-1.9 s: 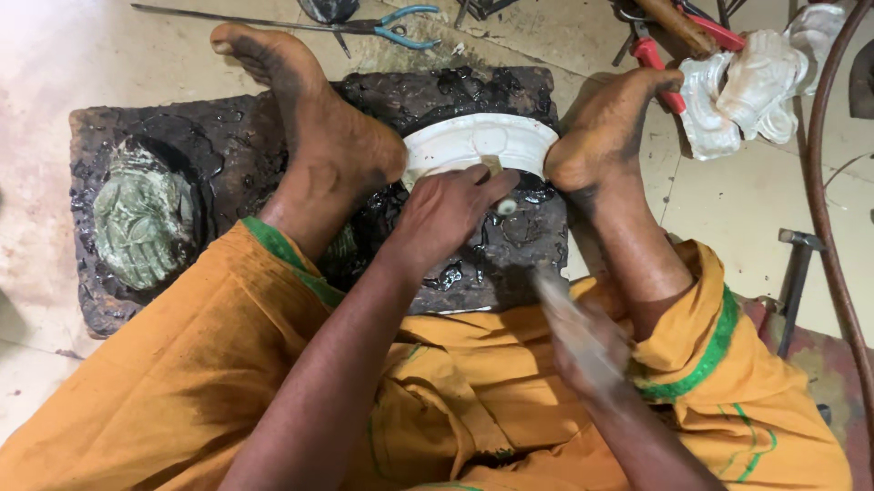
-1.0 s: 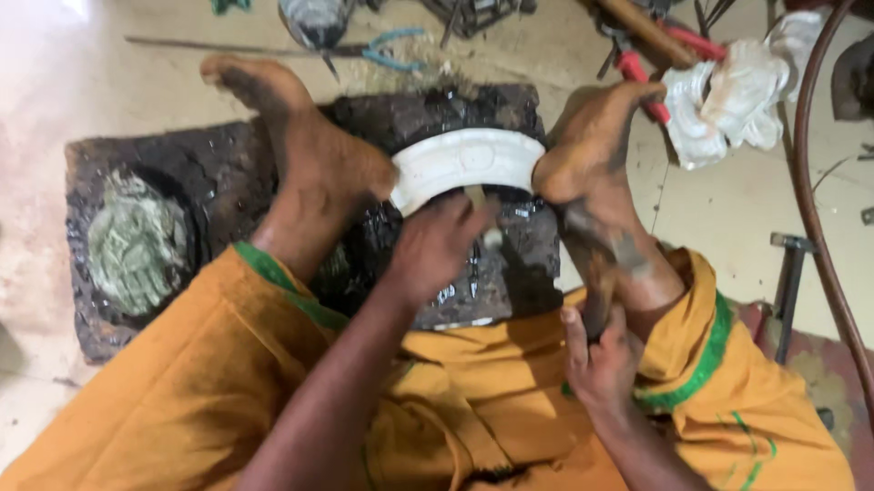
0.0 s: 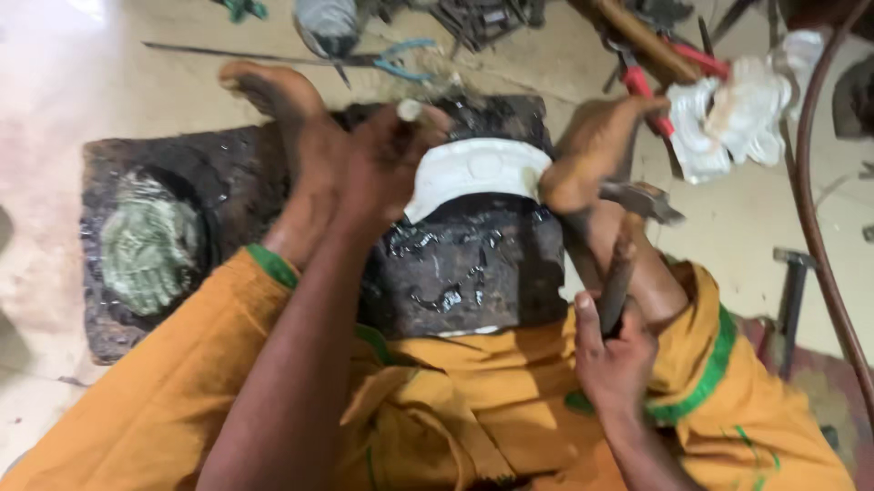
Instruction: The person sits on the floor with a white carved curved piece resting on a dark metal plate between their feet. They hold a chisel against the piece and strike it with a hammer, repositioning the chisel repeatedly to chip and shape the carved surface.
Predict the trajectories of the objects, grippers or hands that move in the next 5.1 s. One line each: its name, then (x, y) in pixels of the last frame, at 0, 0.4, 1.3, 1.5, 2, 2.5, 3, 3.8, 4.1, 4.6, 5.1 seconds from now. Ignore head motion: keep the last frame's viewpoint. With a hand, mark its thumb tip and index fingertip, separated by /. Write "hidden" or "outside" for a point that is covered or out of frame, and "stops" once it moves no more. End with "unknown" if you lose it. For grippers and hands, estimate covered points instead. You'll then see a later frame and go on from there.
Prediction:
wooden-handled hammer: (623, 262) (715, 121) (666, 76) (657, 69) (634, 135) (745, 105) (609, 127) (781, 222) (765, 124) (819, 177) (634, 197)
short yellowish chisel: (406, 125) (472, 122) (473, 113) (478, 114) (487, 115) (497, 116) (512, 123) (514, 124) (494, 82) (527, 131) (538, 153)
left hand: (449, 138)/(449, 121) (484, 141)/(479, 120) (487, 123)/(480, 115) (489, 125)/(488, 113) (491, 126)/(487, 119) (497, 129)/(507, 118) (508, 132)/(527, 123) (518, 128)/(527, 122) (517, 97)/(527, 88) (530, 140)/(525, 128) (529, 163)/(547, 139)
right hand: (587, 297)/(590, 296) (699, 229)/(747, 144) (609, 133)/(598, 69) (640, 138)/(641, 86) (629, 142)/(632, 107) (726, 134)/(706, 160) (674, 184)/(676, 185) (692, 184)/(684, 161) (767, 156)/(764, 118) (689, 222)/(682, 239) (670, 259)/(669, 248)

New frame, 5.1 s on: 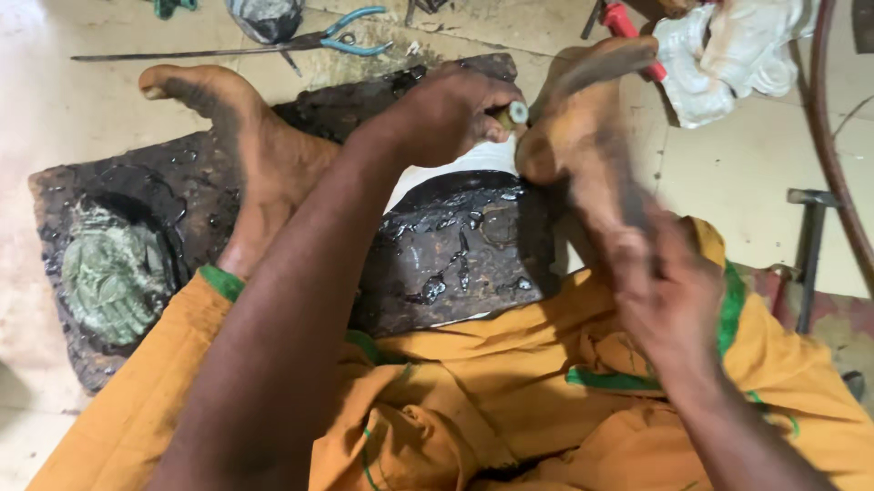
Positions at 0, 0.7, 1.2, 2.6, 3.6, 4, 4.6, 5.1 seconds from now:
wooden-handled hammer: (615, 157) (646, 200) (560, 239) (526, 145) (551, 191) (574, 121) (429, 203) (424, 239)
short yellowish chisel: (509, 117) (494, 97) (493, 157) (434, 115) (398, 146) (394, 156) (375, 188) (372, 195)
left hand: (502, 129)/(517, 101) (474, 124)/(515, 115) (452, 156)/(497, 144) (433, 120)/(435, 104) (426, 146)/(407, 130) (418, 163)/(401, 149) (393, 191)/(373, 176) (381, 210)/(373, 194)
right hand: (657, 223)/(657, 210) (608, 271)/(617, 245) (559, 303)/(588, 272) (582, 180)/(594, 169) (582, 271)/(595, 217) (599, 231)/(612, 136) (494, 266)/(471, 198) (506, 292)/(462, 227)

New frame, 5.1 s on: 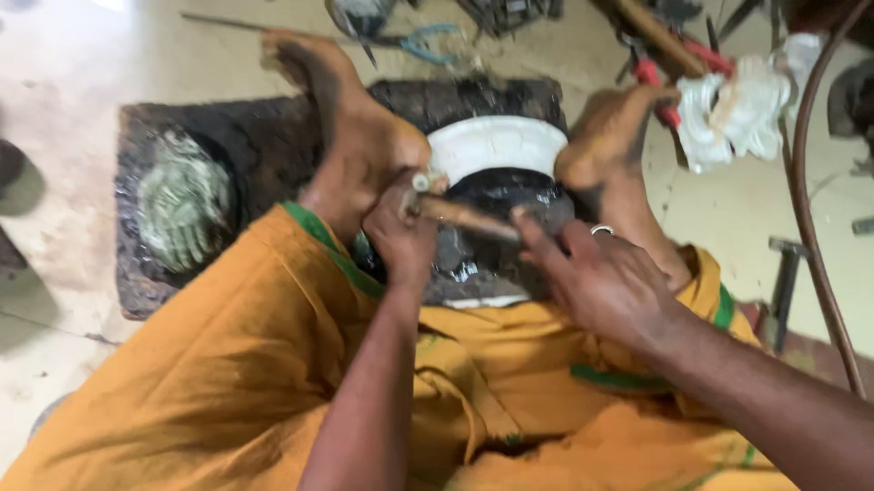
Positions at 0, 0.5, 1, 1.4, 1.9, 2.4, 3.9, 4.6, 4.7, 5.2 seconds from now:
wooden-handled hammer: (478, 221) (584, 204) (725, 193) (598, 203) (678, 221) (642, 225) (594, 90) (740, 112) (733, 76) (661, 68)
short yellowish chisel: (423, 184) (406, 184) (491, 142) (506, 142) (536, 127) (563, 159) (454, 91) (489, 94) (491, 97) (502, 99)
left hand: (428, 199)/(424, 183) (429, 166)/(413, 160) (504, 158)/(489, 149) (520, 166)/(509, 141) (542, 152)/(532, 128) (565, 177)/(572, 151) (465, 113)/(441, 58) (498, 108)/(490, 40) (498, 113)/(493, 46) (508, 111)/(505, 45)
right hand: (540, 278)/(516, 213) (606, 252)/(626, 200) (627, 232)/(637, 199) (633, 228)/(632, 206) (654, 278)/(669, 241) (643, 268)/(660, 237) (592, 123)/(587, 91) (614, 163)/(607, 137) (596, 173)/(596, 141) (650, 140)/(650, 104)

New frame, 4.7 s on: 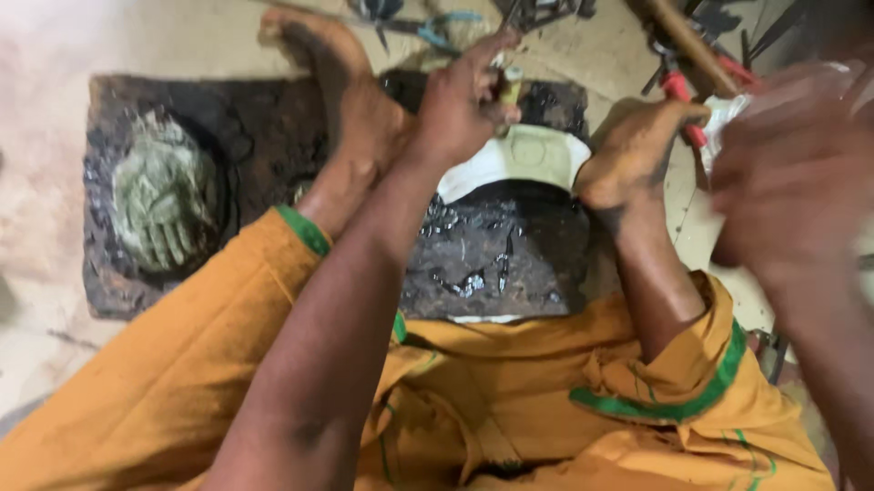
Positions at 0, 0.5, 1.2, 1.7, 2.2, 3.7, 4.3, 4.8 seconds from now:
wooden-handled hammer: (778, 102) (708, 89) (865, 156) (764, 202) (766, 176) (691, 245) (813, 237) (775, 231)
short yellowish chisel: (508, 95) (520, 99) (552, 100) (571, 110) (588, 117) (607, 157) (557, 128) (566, 144)
left hand: (514, 113)/(516, 40) (525, 112)/(529, 41) (544, 109)/(564, 53) (568, 129)/(594, 67) (577, 136)/(608, 81) (584, 161)/(610, 139) (553, 143)/(565, 111) (566, 165)/(576, 131)
right hand: (618, 191)/(618, 154) (686, 166)/(688, 126) (848, 192)/(807, 222) (760, 204)/(698, 197) (751, 234)/(734, 227) (633, 281)/(623, 286) (765, 301)/(749, 288) (727, 289)/(749, 256)

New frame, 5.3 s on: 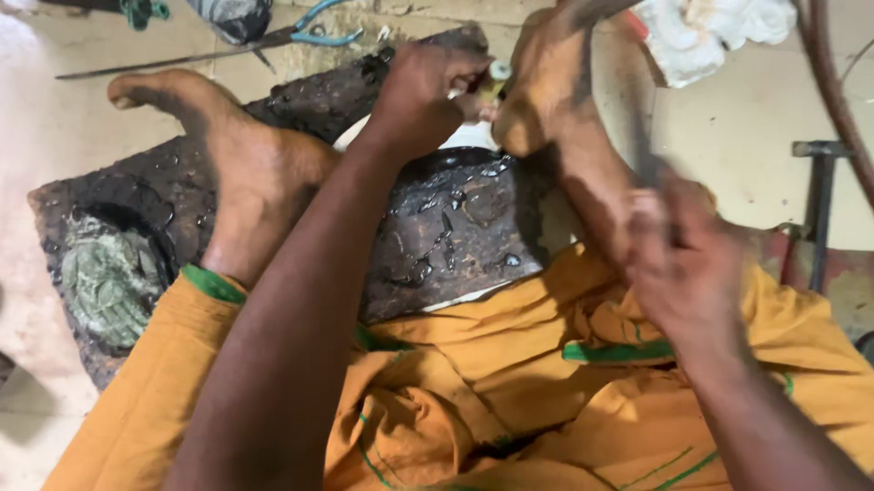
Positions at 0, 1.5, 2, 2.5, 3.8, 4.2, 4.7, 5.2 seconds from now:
wooden-handled hammer: (639, 123) (782, 282) (749, 68) (575, 102) (800, 68) (655, 138) (713, 104) (621, 139)
short yellowish chisel: (492, 85) (457, 89) (460, 57) (463, 57) (473, 66) (485, 64) (502, 69) (525, 83)
left hand: (489, 111)/(489, 79) (460, 111)/(457, 82) (458, 78)/(465, 40) (459, 81)/(476, 44) (481, 81)/(476, 36) (481, 84)/(473, 61) (502, 86)/(499, 55) (515, 101)/(511, 76)
right hand: (638, 198)/(634, 163) (766, 201)/(733, 213) (737, 149)/(723, 137) (632, 152)/(642, 142) (717, 105)/(702, 121) (641, 160)/(647, 138) (673, 151)/(657, 141) (626, 189)/(627, 177)

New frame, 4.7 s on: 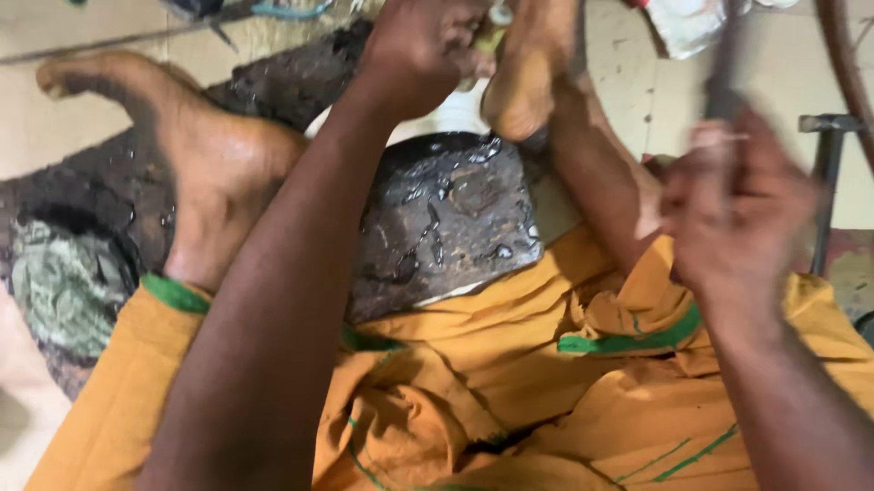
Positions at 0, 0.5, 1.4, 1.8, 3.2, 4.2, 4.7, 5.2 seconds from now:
wooden-handled hammer: (724, 75) (620, 115) (752, 244) (656, 173) (718, 159) (709, 171) (657, 160) (614, 161)
short yellowish chisel: (489, 38) (515, 55) (453, 22) (507, 65) (516, 76) (489, 44) (477, 38) (497, 82)
left hand: (489, 58)/(485, 22) (503, 75)/(499, 47) (479, 54)/(468, 9) (502, 76)/(498, 57) (493, 103)/(501, 80) (498, 63)/(482, 50) (489, 52)/(480, 42) (481, 90)/(494, 71)
right hand: (678, 129)/(660, 117) (625, 171)/(626, 157) (714, 330)/(705, 291) (639, 252)/(637, 217) (627, 221)/(615, 226) (661, 255)/(654, 219) (624, 240)/(627, 199) (589, 227)/(589, 197)

